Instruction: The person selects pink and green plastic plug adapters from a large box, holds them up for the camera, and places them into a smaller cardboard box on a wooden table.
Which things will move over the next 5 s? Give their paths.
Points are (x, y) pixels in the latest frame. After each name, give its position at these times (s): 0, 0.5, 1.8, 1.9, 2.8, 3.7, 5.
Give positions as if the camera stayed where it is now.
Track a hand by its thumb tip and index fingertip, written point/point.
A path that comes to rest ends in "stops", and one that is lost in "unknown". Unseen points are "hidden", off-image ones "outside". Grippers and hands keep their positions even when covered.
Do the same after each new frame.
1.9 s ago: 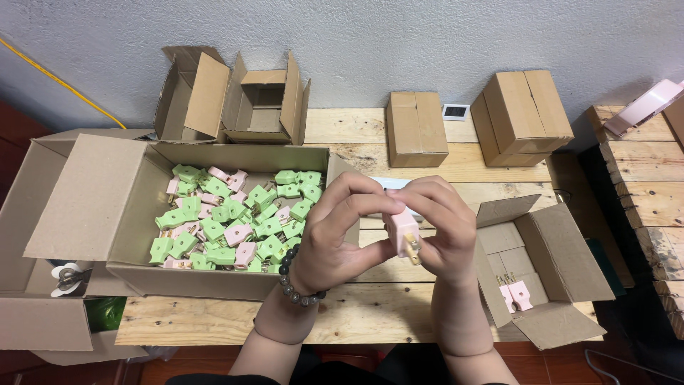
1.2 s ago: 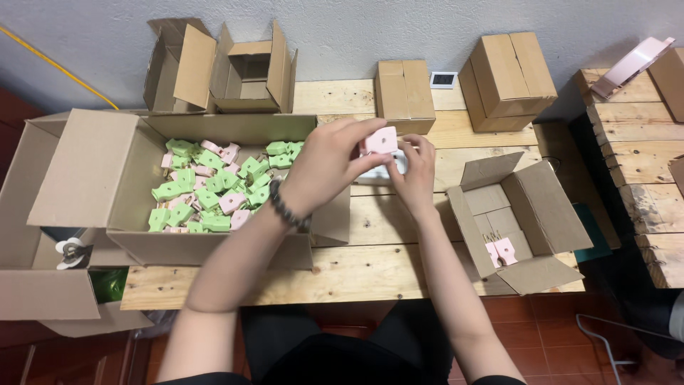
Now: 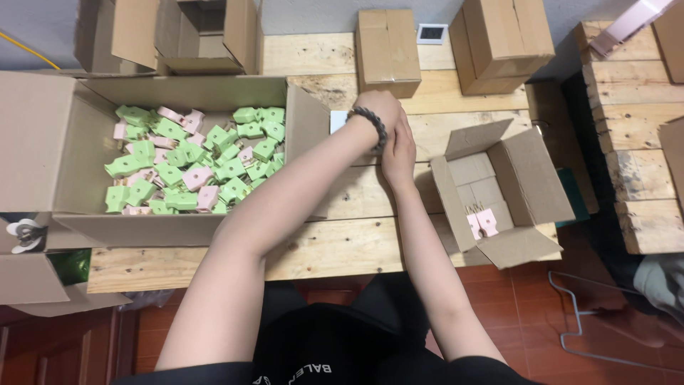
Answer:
pink plug adapter: hidden (364, 117) (356, 125) (357, 125) (513, 198) (506, 212) (507, 214)
left hand: (386, 120)/(383, 122) (357, 117)/(368, 118) (360, 142)/(353, 122) (364, 138)/(354, 117) (509, 206)/(517, 196) (496, 204)/(498, 196) (276, 171)/(272, 142)

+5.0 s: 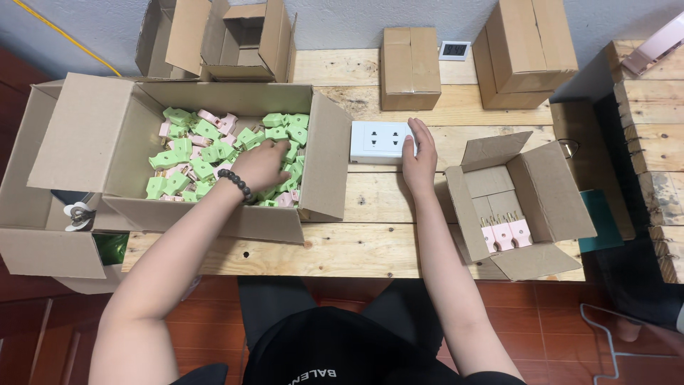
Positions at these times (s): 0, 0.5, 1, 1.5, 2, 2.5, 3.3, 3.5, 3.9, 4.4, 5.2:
green plug adapter: hidden hidden hidden (333, 135) (443, 207) (358, 135) (372, 132) (356, 135) hidden hidden hidden
pink plug adapter: hidden hidden hidden hidden (266, 160) (266, 160) (266, 160) (266, 160) (266, 160) (269, 150) (275, 127)
left hand: (291, 177)/(289, 150) (288, 165)/(291, 150) (274, 141)/(280, 131) (327, 153)/(336, 116) (415, 208)/(441, 182) (350, 160)/(357, 111) (357, 148)/(357, 103) (346, 160)/(346, 117) (257, 183)/(254, 167) (266, 158)/(273, 155) (276, 125)/(275, 100)
right hand: (408, 141)/(407, 121) (408, 141)/(408, 122) (408, 142)/(408, 123) (408, 143)/(408, 124) (408, 149)/(413, 130) (386, 140)/(404, 108) (384, 147)/(393, 120) (371, 152)/(378, 120) (405, 147)/(415, 120) (366, 168)/(363, 139) (347, 188)/(344, 148)

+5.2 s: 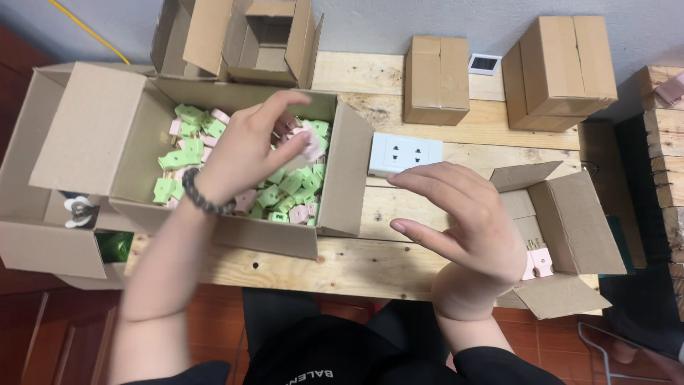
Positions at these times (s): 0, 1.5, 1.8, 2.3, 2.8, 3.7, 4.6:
pink plug adapter: (308, 142) (434, 176) (426, 176) (426, 172) (439, 178) (426, 176) (424, 167)
left hand: (310, 140)/(309, 112) (410, 179)/(416, 149) (402, 169)/(420, 144) (400, 170)/(415, 145) (414, 187)/(421, 149) (413, 199)/(416, 149) (430, 186)/(433, 141)
right hand: (394, 223)/(394, 180) (444, 198)/(465, 168) (423, 202)/(443, 181) (431, 191)/(456, 166) (448, 196)/(468, 162) (429, 183)/(444, 152) (443, 189)/(464, 145)

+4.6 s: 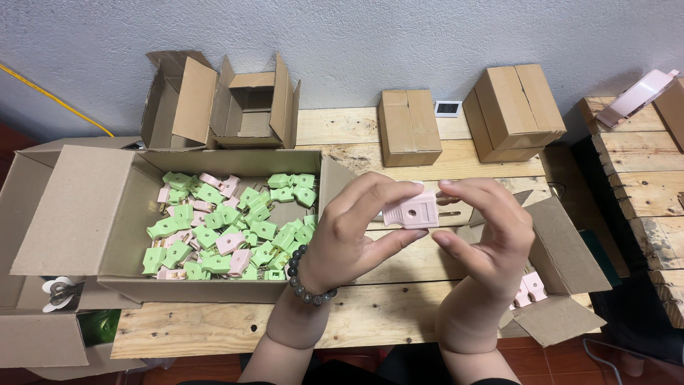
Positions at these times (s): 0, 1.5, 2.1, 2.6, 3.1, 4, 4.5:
pink plug adapter: (411, 211) (417, 232) (424, 230) (430, 226) (429, 241) (432, 233) (424, 242)
left hand: (420, 229)/(416, 189) (420, 244)/(422, 209) (421, 239)/(431, 200) (424, 238)/(416, 191) (424, 272)/(410, 222) (421, 233)/(423, 204) (419, 265)/(413, 218)
right hand: (432, 228)/(444, 186) (428, 244)/(431, 199) (435, 233)/(437, 174) (434, 242)/(438, 205) (437, 260)/(441, 232) (426, 247)/(447, 224) (416, 235)/(419, 211)

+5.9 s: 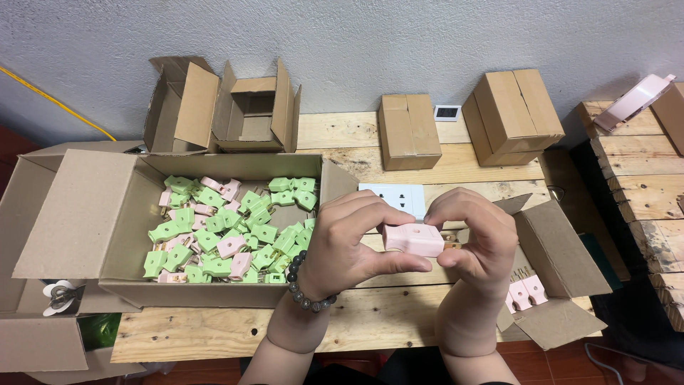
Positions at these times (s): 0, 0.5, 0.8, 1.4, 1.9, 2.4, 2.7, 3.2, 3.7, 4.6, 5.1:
pink plug adapter: (414, 238) (419, 228) (424, 236) (422, 230) (416, 236) (414, 219) (418, 223) (412, 230) (414, 228) (422, 220) (415, 233)
left hand: (425, 268)/(408, 224) (427, 250)/(418, 203) (420, 239)/(425, 210) (421, 251)/(415, 204) (418, 240)/(414, 213) (416, 228)/(414, 194) (421, 247)/(404, 191) (414, 245)/(406, 211) (416, 239)/(404, 202) (416, 238)/(409, 194) (422, 240)/(415, 205)
right hand: (434, 252)/(434, 210) (435, 256)/(436, 208) (417, 265)/(438, 220) (433, 251)/(437, 205) (423, 228)/(411, 194) (434, 234)/(444, 204) (438, 239)/(445, 206) (427, 242)/(435, 214) (428, 230)/(440, 202) (436, 235)/(458, 211) (410, 229)/(410, 200)

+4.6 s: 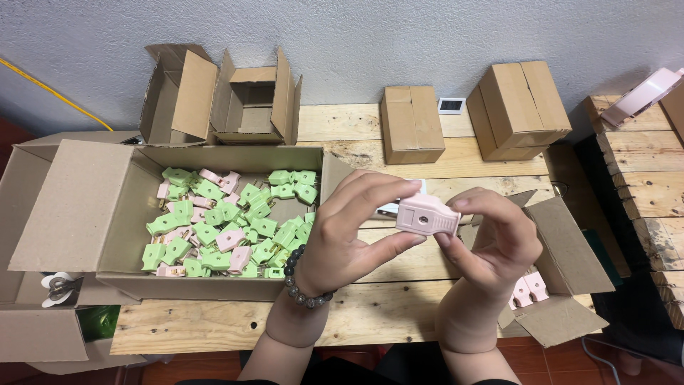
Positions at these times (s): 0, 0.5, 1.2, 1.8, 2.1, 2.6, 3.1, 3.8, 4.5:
pink plug adapter: (426, 216) (419, 229) (411, 215) (422, 222) (422, 210) (416, 206) (295, 195) (293, 237) hidden
left hand: (420, 234)/(413, 189) (426, 236)/(419, 201) (418, 229)/(416, 187) (428, 249)/(417, 201) (421, 225)/(419, 190) (406, 220)/(412, 192) (294, 215)/(295, 185) (296, 239)/(296, 223) (295, 236)/(295, 224)
right hand: (440, 231)/(463, 206) (414, 225)/(414, 195) (431, 235)/(444, 200) (441, 246)/(455, 200) (433, 228)/(455, 194) (431, 221)/(448, 187) (455, 145)/(459, 137) (422, 132)/(416, 161) (403, 131)/(411, 143)

